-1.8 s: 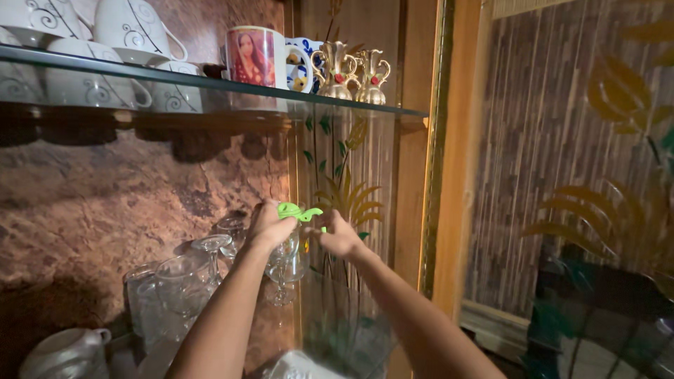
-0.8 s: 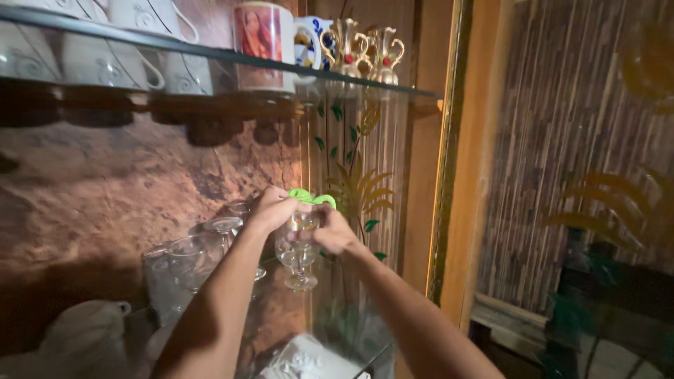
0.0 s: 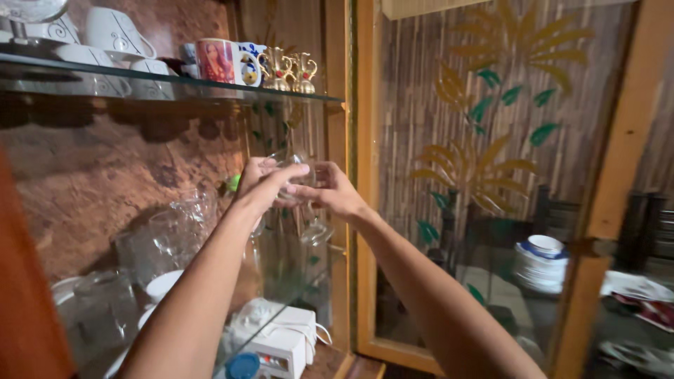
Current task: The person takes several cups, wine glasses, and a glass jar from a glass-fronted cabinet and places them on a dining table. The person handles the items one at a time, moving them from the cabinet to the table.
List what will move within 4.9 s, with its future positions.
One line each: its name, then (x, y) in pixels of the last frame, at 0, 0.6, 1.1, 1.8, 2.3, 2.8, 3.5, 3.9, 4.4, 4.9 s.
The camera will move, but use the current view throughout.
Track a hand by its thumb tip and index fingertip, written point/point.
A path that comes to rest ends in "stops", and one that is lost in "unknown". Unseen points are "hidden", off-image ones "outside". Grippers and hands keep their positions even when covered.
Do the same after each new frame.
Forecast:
clear stemmed wine glass: (299, 195) (367, 186) (508, 212) outside outside outside outside outside outside outside
left hand: (303, 168)/(281, 161) (350, 164)/(345, 169) (483, 179)/(459, 213) outside outside outside outside outside outside outside
right hand: (296, 192)/(308, 170) (411, 207)/(410, 197) (583, 209)/(583, 193) outside outside outside outside outside outside outside

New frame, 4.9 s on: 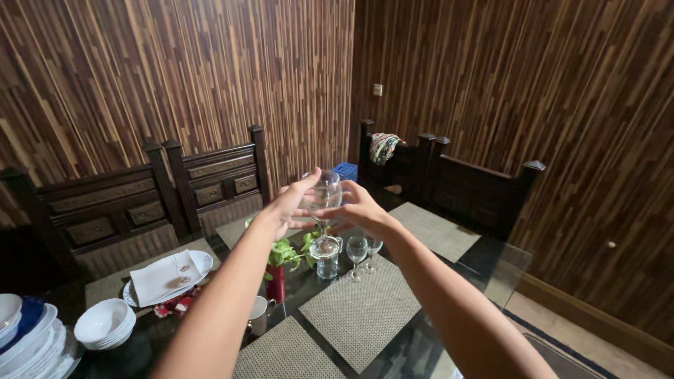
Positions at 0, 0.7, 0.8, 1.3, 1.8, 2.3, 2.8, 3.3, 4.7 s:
clear stemmed wine glass: (324, 205) (338, 226) (338, 237) (339, 263) (338, 271) (338, 271) (339, 266) (342, 267) (341, 272)
left hand: (318, 170)/(320, 190) (327, 205)/(333, 216) (329, 216)/(334, 228) (331, 251)/(334, 260) (332, 263)/(334, 270) (332, 261)/(334, 269) (334, 257)/(335, 266) (333, 260)/(330, 266) (334, 271)/(331, 266)
right hand: (323, 213)/(329, 188) (346, 207)/(338, 212) (348, 212)/(340, 223) (346, 246)/(343, 253) (344, 255)/(342, 261) (345, 257)/(342, 266) (347, 252)/(341, 264) (364, 246)/(358, 263) (346, 258)/(349, 267)

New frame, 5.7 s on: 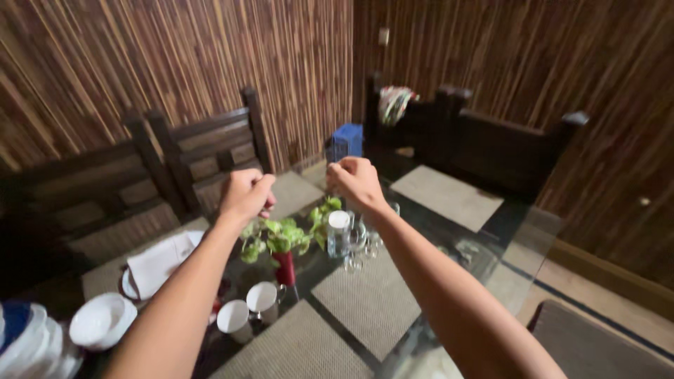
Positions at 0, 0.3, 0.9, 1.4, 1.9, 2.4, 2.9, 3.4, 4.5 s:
left hand: (271, 177)/(269, 192) (241, 161)/(234, 170) (163, 204)/(145, 209) outside unknown
right hand: (332, 167)/(332, 176) (333, 150)/(330, 161) (272, 139)/(275, 154) (203, 238)/(220, 234) unknown

